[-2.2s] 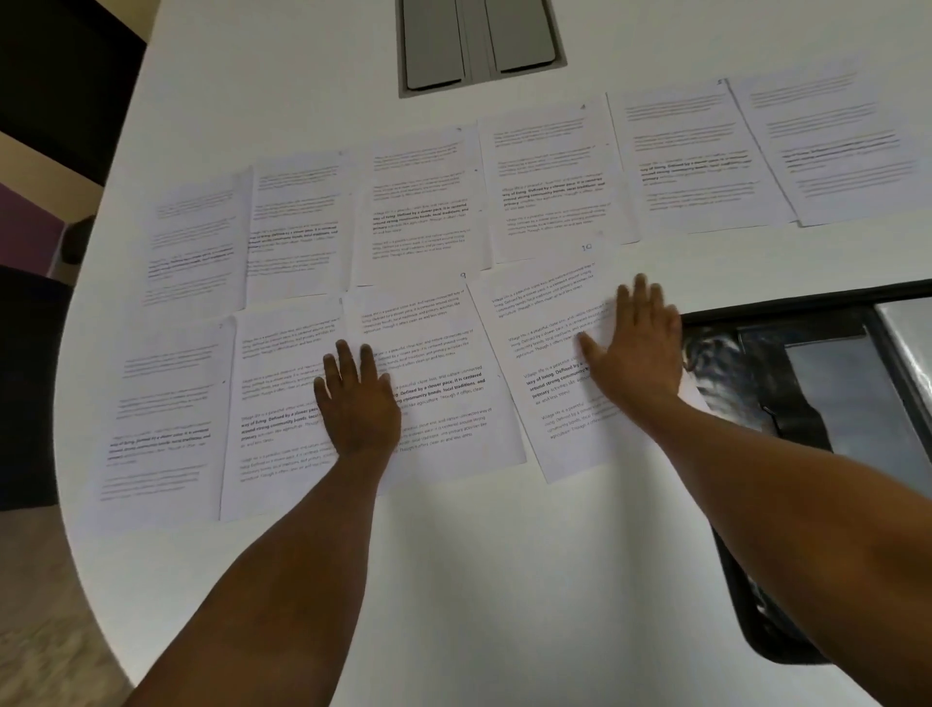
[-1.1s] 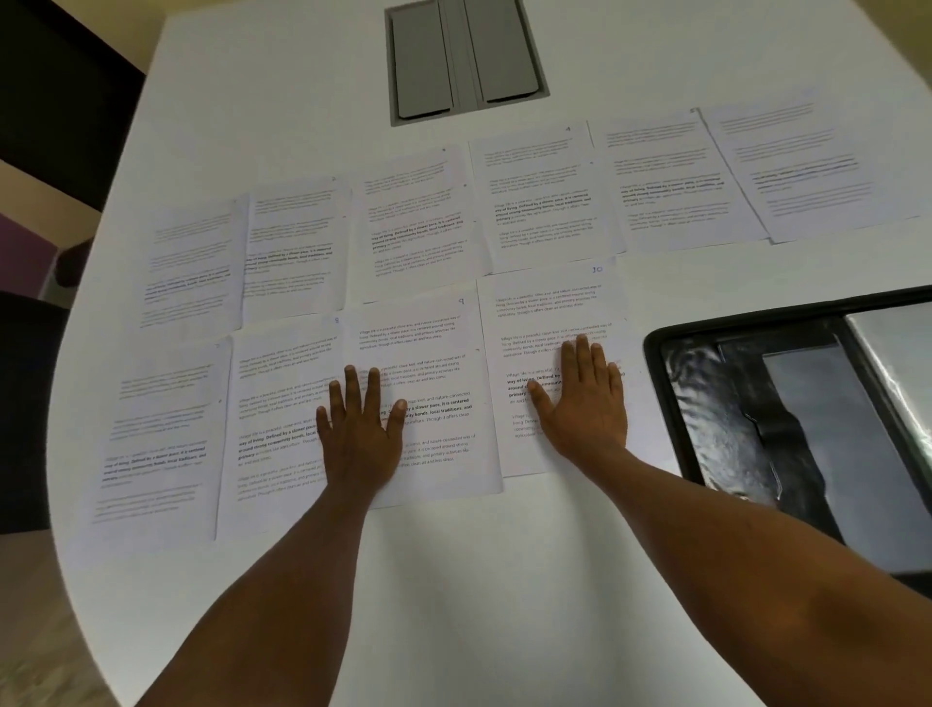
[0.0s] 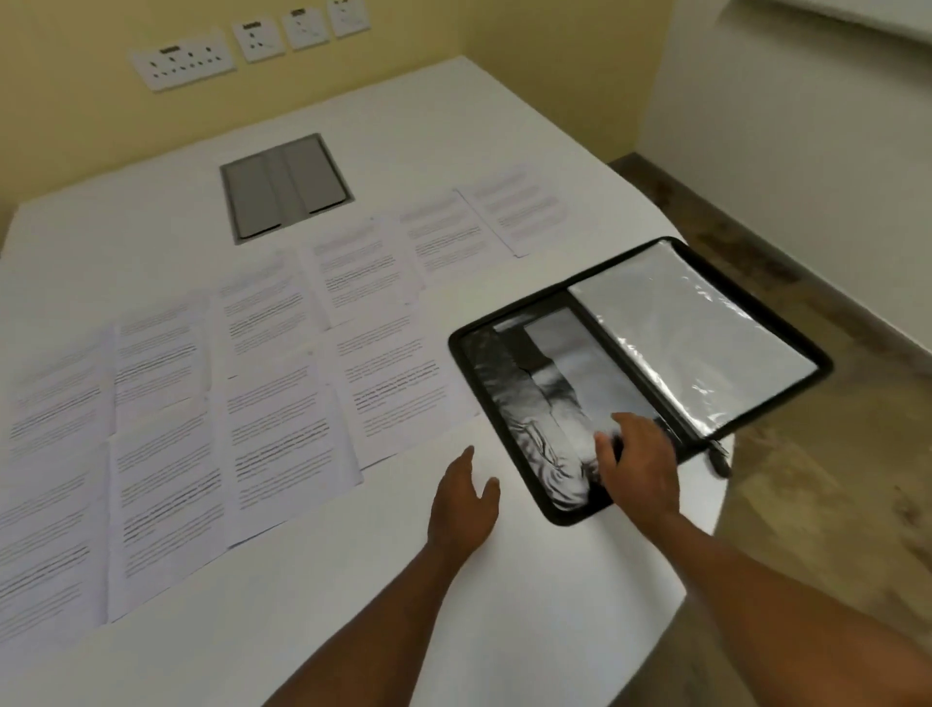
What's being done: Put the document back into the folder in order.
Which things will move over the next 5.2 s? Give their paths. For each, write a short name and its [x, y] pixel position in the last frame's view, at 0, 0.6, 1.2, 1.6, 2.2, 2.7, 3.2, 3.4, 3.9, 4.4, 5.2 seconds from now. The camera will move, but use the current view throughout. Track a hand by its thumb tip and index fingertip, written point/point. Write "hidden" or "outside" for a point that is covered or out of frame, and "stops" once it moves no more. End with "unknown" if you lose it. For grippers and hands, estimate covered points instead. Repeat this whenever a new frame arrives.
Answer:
black zip folder with plastic sleeves: [633, 372] [607, 377] [646, 378] [593, 402] [467, 516] [456, 525] [456, 543] [454, 562] [464, 569] stops
left hand: [495, 479]/[469, 446] [532, 437]/[509, 443] [525, 430]/[524, 407] [418, 499]/[418, 468] outside outside [308, 644]/[269, 604] [315, 625]/[278, 581] [321, 596]/[279, 570] [283, 547]/[248, 531] [147, 508]/[112, 504]
right hand: [601, 435]/[616, 423] [756, 386]/[766, 395] [794, 408]/[791, 391] [732, 510]/[730, 482] [579, 660]/[576, 620] [588, 635]/[644, 610] [469, 596]/[486, 524] [436, 581]/[447, 507] [406, 547]/[413, 486] [345, 524]/[359, 467] [197, 486]/[215, 444]

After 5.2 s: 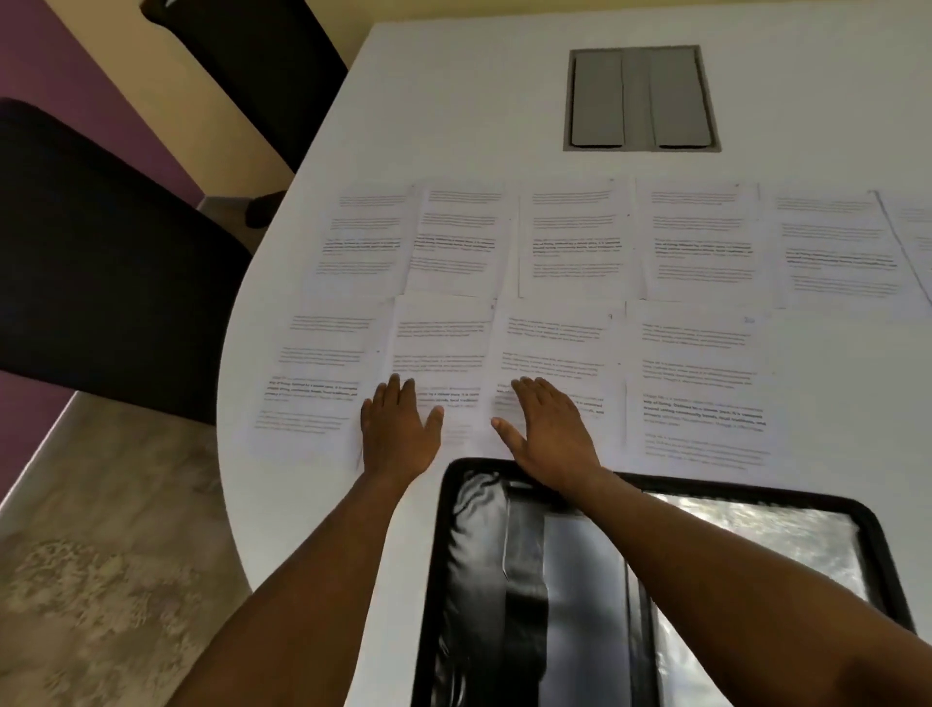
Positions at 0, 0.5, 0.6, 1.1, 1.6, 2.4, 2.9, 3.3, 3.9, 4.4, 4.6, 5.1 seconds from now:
printed sheet numbered 1: [363, 241] [363, 241] [363, 241] [369, 238] [377, 198] [566, 361] [806, 601] outside outside outside outside [862, 347]
left hand: [436, 402]/[404, 375] [349, 281]/[318, 269] [341, 272]/[309, 261] [332, 274]/[301, 279] [337, 237]/[317, 239] [496, 401]/[498, 387] [668, 606]/[676, 603] [739, 572]/[721, 523] [732, 531]/[728, 526] [742, 513]/[736, 522] [757, 530]/[754, 533] [788, 547]/[791, 546]
right hand: [497, 416]/[517, 377] [411, 292]/[429, 278] [406, 281]/[423, 269] [395, 269]/[407, 269] [423, 227]/[422, 230] [656, 445]/[658, 447] [918, 590]/[907, 566] outside outside outside outside outside/[920, 377]

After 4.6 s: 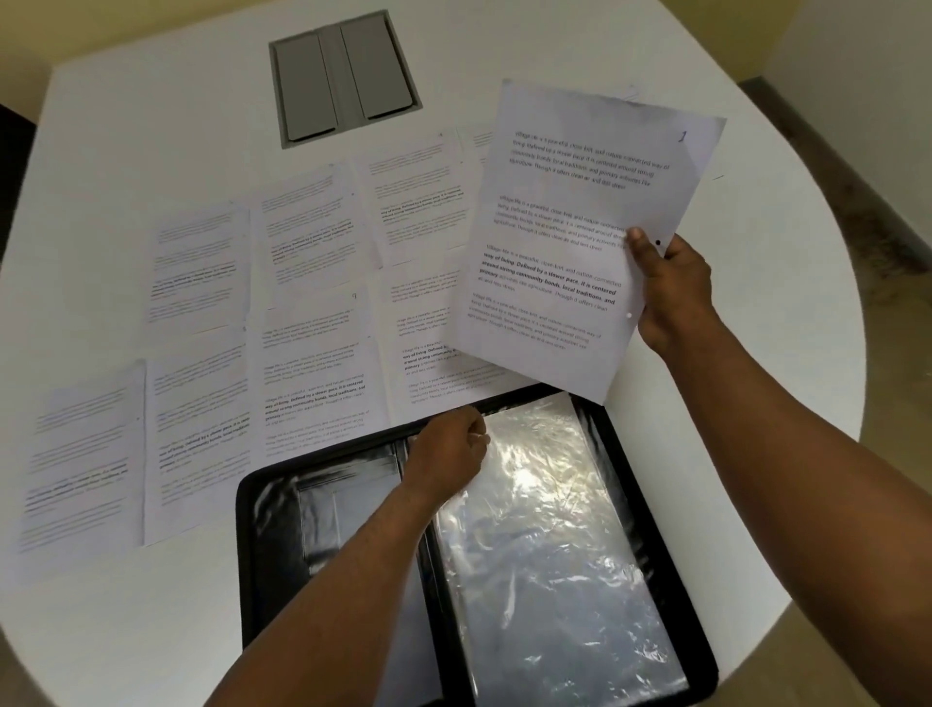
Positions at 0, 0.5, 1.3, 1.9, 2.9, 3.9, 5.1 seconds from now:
printed sheet numbered 1: [575, 236] [511, 253] [494, 297] [503, 342] [501, 268] [500, 306] [473, 361]
left hand: [484, 434]/[481, 438] [505, 438]/[506, 437] [501, 424]/[502, 419] [481, 433]/[484, 436] [464, 439]/[475, 438] [435, 442]/[446, 441] [424, 438]/[441, 433]
right hand: [626, 234]/[628, 228] [556, 266]/[554, 262] [540, 284]/[542, 281] [542, 322]/[544, 312] [548, 290]/[546, 285] [548, 297]/[544, 291] [519, 338]/[513, 335]

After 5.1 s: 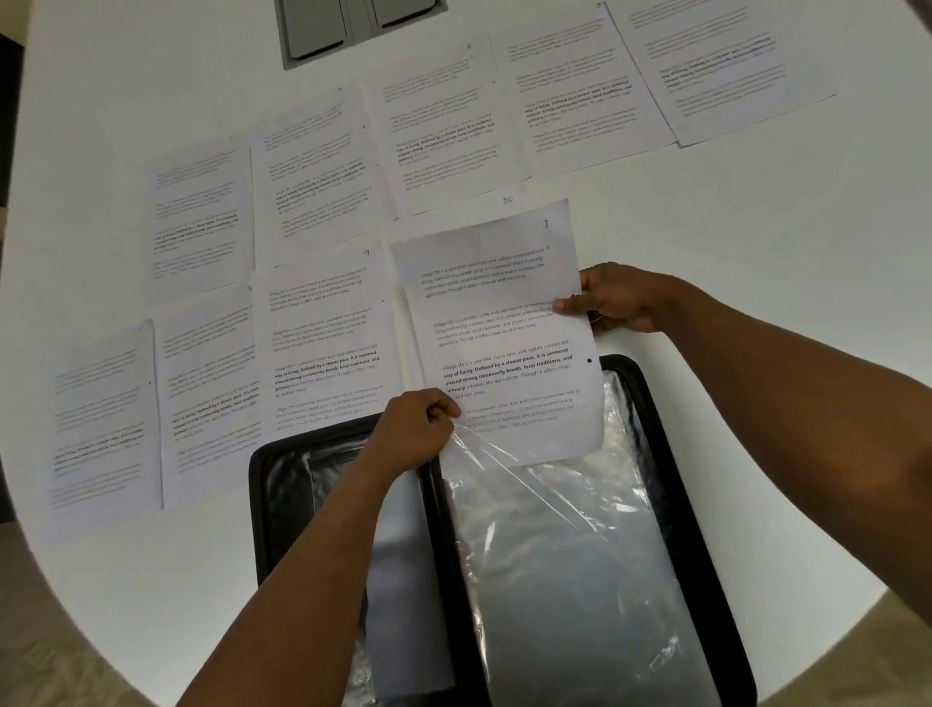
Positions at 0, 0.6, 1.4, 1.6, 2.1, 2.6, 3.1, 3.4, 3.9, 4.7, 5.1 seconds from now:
printed sheet numbered 1: [498, 335] [509, 344] [523, 339] [524, 335] [506, 420] [514, 418] [520, 430] [529, 441] [549, 485] [563, 560] [570, 569]
left hand: [441, 422]/[459, 417] [531, 404]/[531, 411] [574, 371]/[569, 382] [577, 371]/[568, 382] [566, 365]/[558, 377] [564, 371]/[559, 379] [575, 370]/[562, 376] [529, 397]/[531, 401] [527, 391]/[529, 395] [522, 394]/[526, 397] [518, 410]/[522, 413]
right hand: [553, 310]/[546, 304] [553, 305]/[551, 306] [567, 309]/[564, 306] [570, 300]/[565, 300] [558, 365]/[559, 364] [558, 356]/[570, 354] [559, 371]/[584, 366] [580, 388]/[609, 369] [555, 362]/[562, 359] [559, 372]/[576, 387] [592, 466]/[623, 462]

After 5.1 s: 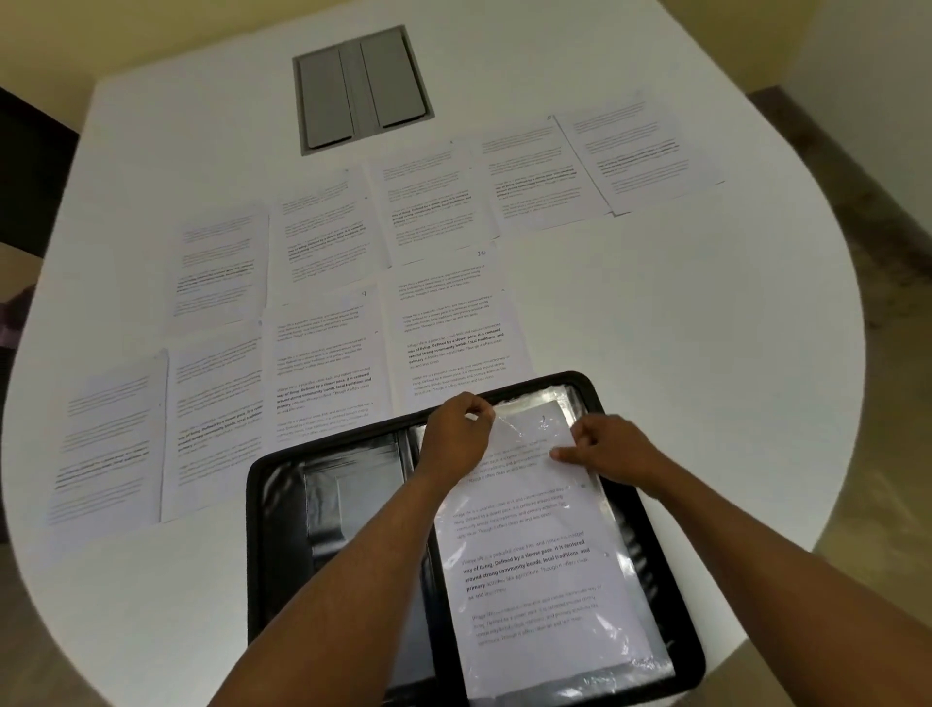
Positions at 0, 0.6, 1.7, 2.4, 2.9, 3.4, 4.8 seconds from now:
black zip folder with plastic sleeves: [444, 561] [449, 571] [496, 545] [460, 538] stops
printed sheet numbered 1: [536, 547] [457, 562] [368, 588] [360, 553] stops
printed sheet numbered 2: [218, 270] [218, 270] [218, 270] [218, 270] [222, 272] [208, 262] [494, 433]
left hand: [489, 409]/[492, 411] [438, 467]/[434, 461] [280, 551]/[257, 521] [202, 354]/[185, 346] [187, 295]/[150, 305] [155, 301]/[153, 303] [387, 489]/[392, 468]
right hand: [551, 455]/[577, 452] [448, 464]/[430, 462] [358, 587]/[371, 510] [251, 342]/[272, 318] [260, 272]/[260, 269] [229, 256]/[240, 258] [541, 434]/[543, 428]

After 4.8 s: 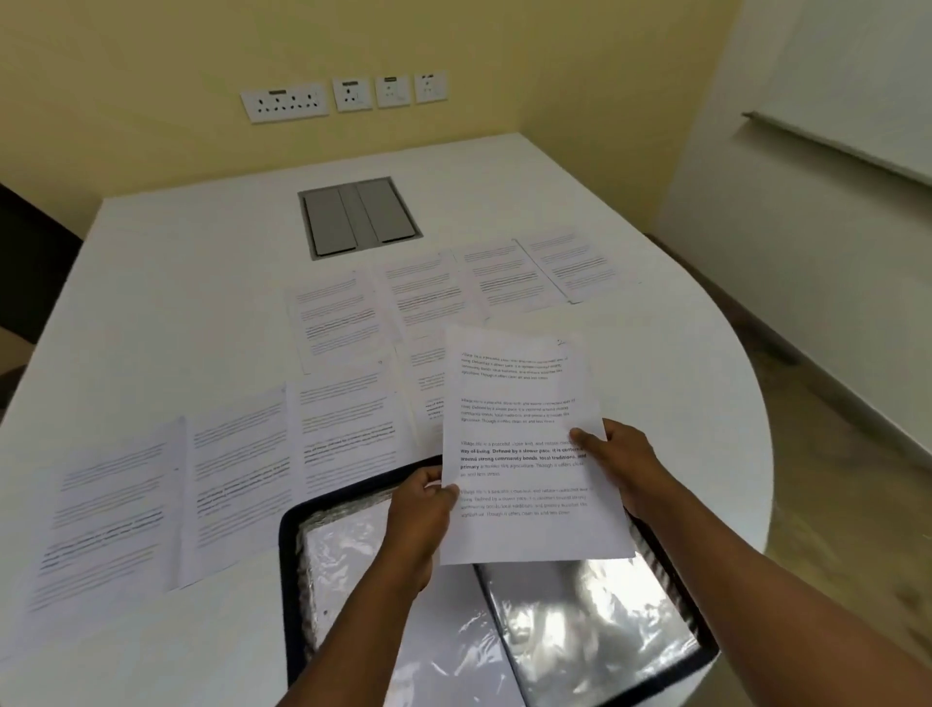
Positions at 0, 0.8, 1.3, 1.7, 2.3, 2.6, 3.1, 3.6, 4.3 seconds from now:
printed sheet numbered 2: [527, 445] [591, 404] [601, 387] [576, 360] [570, 324] [566, 325] [566, 326] [559, 329] [538, 322]
left hand: [454, 488]/[455, 472] [496, 504]/[481, 487] [480, 488]/[480, 473] [479, 490]/[485, 484] [517, 463]/[499, 458] [524, 461]/[513, 462] [518, 465]/[478, 469] [500, 455]/[501, 449] [505, 449]/[510, 449]
right hand: [572, 430]/[570, 429] [636, 388]/[635, 385] [650, 383]/[650, 379] [617, 355]/[617, 353] [605, 327]/[608, 325] [599, 328]/[603, 326] [599, 332]/[603, 329] [594, 333]/[596, 329] [566, 330]/[569, 324]

